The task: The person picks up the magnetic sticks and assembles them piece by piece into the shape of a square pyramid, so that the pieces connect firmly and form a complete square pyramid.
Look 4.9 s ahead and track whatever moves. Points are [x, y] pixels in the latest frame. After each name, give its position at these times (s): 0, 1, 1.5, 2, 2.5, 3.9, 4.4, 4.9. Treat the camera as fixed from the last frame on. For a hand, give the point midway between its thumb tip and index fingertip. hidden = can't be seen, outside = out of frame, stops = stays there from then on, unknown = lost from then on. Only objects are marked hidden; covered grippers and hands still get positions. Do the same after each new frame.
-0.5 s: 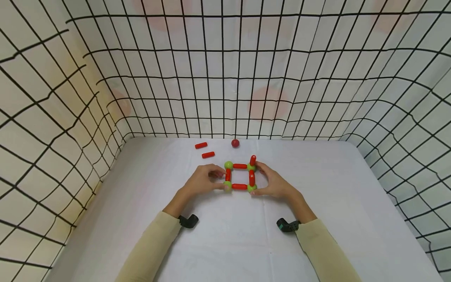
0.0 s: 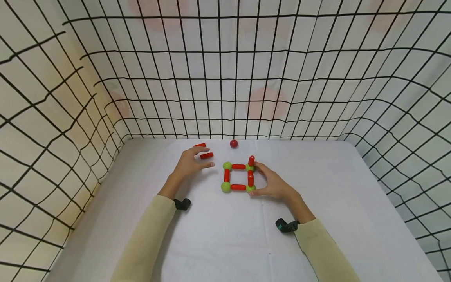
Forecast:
red magnetic stick: [251, 179] [251, 179] [251, 179] [251, 179] [253, 176] [250, 161] stops
red magnetic stick: [206, 156] [210, 161] [225, 175] [227, 179] [231, 182] [250, 179] stops
red magnetic stick: [252, 161] [252, 161] [252, 161] [252, 161] [245, 157] [228, 158] stops
left hand: [215, 157] [217, 162] [228, 176] [231, 177] [223, 171] [227, 180] [213, 154] [208, 151]

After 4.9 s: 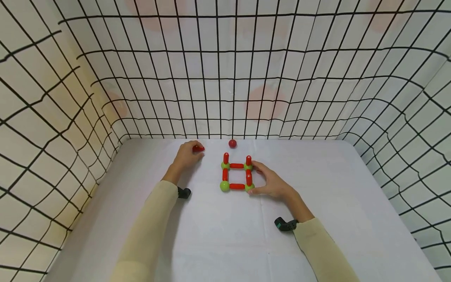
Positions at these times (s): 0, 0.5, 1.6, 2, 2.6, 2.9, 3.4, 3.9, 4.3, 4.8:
red magnetic stick: [199, 148] [201, 153] [226, 177] [226, 178] [231, 173] stops
left hand: [206, 151] [209, 153] [230, 176] [228, 177] [234, 173] [235, 173] [229, 164] [234, 167] [235, 169] [235, 164]

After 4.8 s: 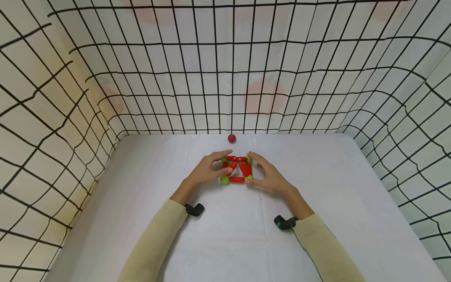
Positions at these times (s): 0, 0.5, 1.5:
left hand: [234, 160] [235, 141] [235, 146]

